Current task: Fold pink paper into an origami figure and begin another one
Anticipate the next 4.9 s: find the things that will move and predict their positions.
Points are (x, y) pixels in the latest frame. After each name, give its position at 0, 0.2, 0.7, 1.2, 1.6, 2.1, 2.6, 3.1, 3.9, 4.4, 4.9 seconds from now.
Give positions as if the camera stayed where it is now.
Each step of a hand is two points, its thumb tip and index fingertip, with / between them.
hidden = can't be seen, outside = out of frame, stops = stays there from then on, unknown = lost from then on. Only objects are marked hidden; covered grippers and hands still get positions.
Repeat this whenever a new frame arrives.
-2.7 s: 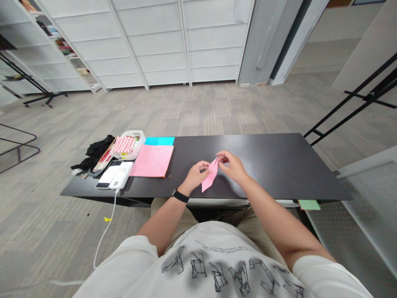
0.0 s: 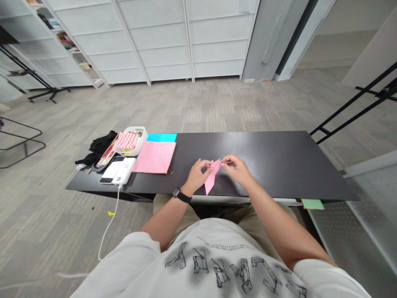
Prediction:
pink origami crane: (212, 175) (212, 175) (212, 175) (213, 175) (215, 175) (216, 174) (217, 174) (216, 176) (219, 173) stops
right hand: (221, 164)/(221, 164) (221, 164)/(222, 164) (221, 167)/(220, 164) (220, 163)/(221, 165) (222, 164)/(221, 164) (220, 165)/(220, 159) (220, 169)/(220, 170) (219, 173)/(219, 173) (221, 170)/(221, 170) (222, 172)/(223, 171) (225, 170)/(225, 171)

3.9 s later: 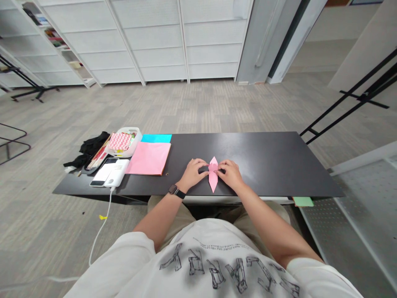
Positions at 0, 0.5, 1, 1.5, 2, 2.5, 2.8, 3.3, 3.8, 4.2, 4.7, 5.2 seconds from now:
pink origami crane: (213, 173) (214, 172) (215, 171) (272, 157) (287, 140) (279, 136) stops
left hand: (209, 172)/(209, 167) (209, 172)/(209, 172) (210, 171)/(211, 169) (202, 153)/(202, 148) (203, 153)/(202, 147) (203, 153)/(202, 147) (203, 152)/(203, 147) (203, 152)/(203, 147) (203, 152)/(202, 147) (202, 153)/(201, 148) (172, 153)/(173, 147) (161, 168)/(157, 160)
right hand: (216, 171)/(216, 170) (217, 172)/(218, 172) (219, 171)/(220, 171) (278, 160)/(278, 161) (292, 144)/(292, 144) (281, 141)/(282, 140) (281, 140)/(282, 140) (280, 141)/(282, 140) (297, 145)/(298, 138) (237, 151)/(232, 148) (233, 155)/(229, 153) (232, 155)/(229, 153)

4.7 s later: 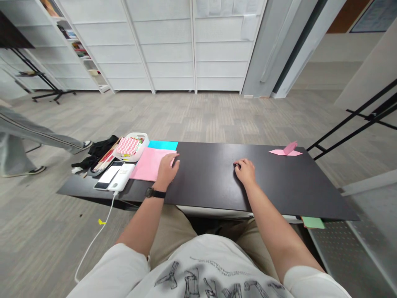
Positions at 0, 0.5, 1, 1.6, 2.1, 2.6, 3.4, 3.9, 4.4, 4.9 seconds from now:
pink paper sheet: (152, 164) (154, 164) (151, 156) (210, 169) (216, 173) stops
left hand: (178, 161)/(179, 156) (165, 175)/(162, 166) (163, 167)/(159, 156) (223, 189)/(223, 176) (213, 168)/(216, 160) (210, 167)/(209, 158) unknown
right hand: (238, 167)/(234, 164) (238, 167)/(234, 165) (238, 166)/(234, 164) (245, 164)/(241, 160) (225, 165)/(222, 158) (218, 171)/(217, 161) (231, 164)/(234, 156) unknown

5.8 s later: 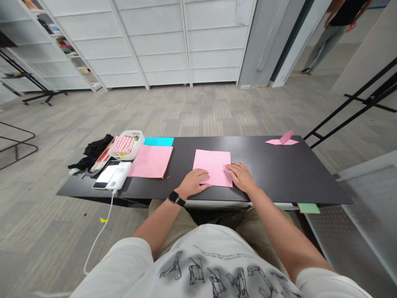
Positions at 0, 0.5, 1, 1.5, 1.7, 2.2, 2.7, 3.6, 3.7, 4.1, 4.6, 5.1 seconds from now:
left hand: (210, 185)/(210, 178) (207, 176)/(208, 176) (191, 171)/(199, 165) (198, 170)/(199, 170) (199, 170)/(197, 172) (197, 170)/(193, 160) (195, 170)/(194, 162) (217, 171)/(219, 162) (217, 172)/(218, 161) (218, 173)/(218, 161) (217, 172)/(216, 162) (214, 172)/(216, 162)
right hand: (230, 172)/(224, 167) (233, 176)/(224, 165) (237, 171)/(230, 168) (234, 169)/(232, 169) (233, 169)/(232, 170) (233, 170)/(238, 157) (231, 171)/(230, 169) stops

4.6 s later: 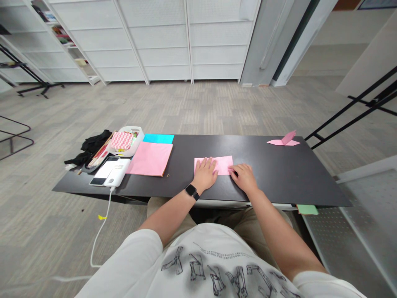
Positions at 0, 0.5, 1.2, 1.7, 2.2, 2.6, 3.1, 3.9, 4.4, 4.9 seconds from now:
left hand: (217, 171)/(217, 161) (215, 171)/(217, 162) (213, 171)/(215, 162) (213, 172)/(215, 162) (213, 171)/(215, 162) (213, 172)/(215, 162) (211, 172)/(213, 161) (203, 172)/(207, 161) (204, 172)/(207, 165) (204, 173)/(207, 166)
right hand: (230, 171)/(228, 170) (231, 171)/(228, 170) (233, 168)/(231, 165) (218, 172)/(218, 168) (237, 170)/(234, 164) (225, 170)/(222, 164) (223, 171)/(221, 165) (223, 171)/(220, 165) (233, 169)/(223, 163) (231, 162)/(231, 156)

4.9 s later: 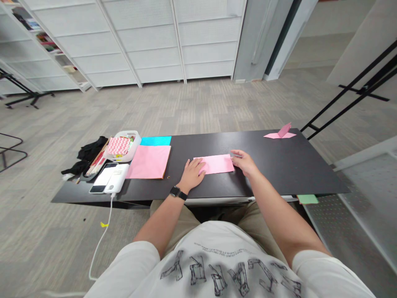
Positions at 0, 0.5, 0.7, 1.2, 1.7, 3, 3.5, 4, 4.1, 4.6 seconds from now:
pink paper sheet: (213, 164) (213, 164) (215, 166) (224, 166) (222, 167) (211, 167) stops
left hand: (204, 171)/(206, 164) (204, 173)/(211, 167) (207, 175)/(214, 168) (215, 175)/(221, 168) (207, 176)/(210, 172) (206, 174)/(207, 173) (202, 171)/(205, 170) (206, 172)/(206, 171) (206, 173)/(207, 169) (205, 175)/(207, 171)
right hand: (230, 159)/(230, 153) (229, 167)/(230, 156) (231, 168)/(230, 160) (238, 166)/(240, 156) (239, 163)/(238, 159) (216, 174)/(207, 165) (215, 176)/(207, 167) (211, 176)/(207, 168) (210, 176)/(206, 169) (220, 167)/(216, 165)

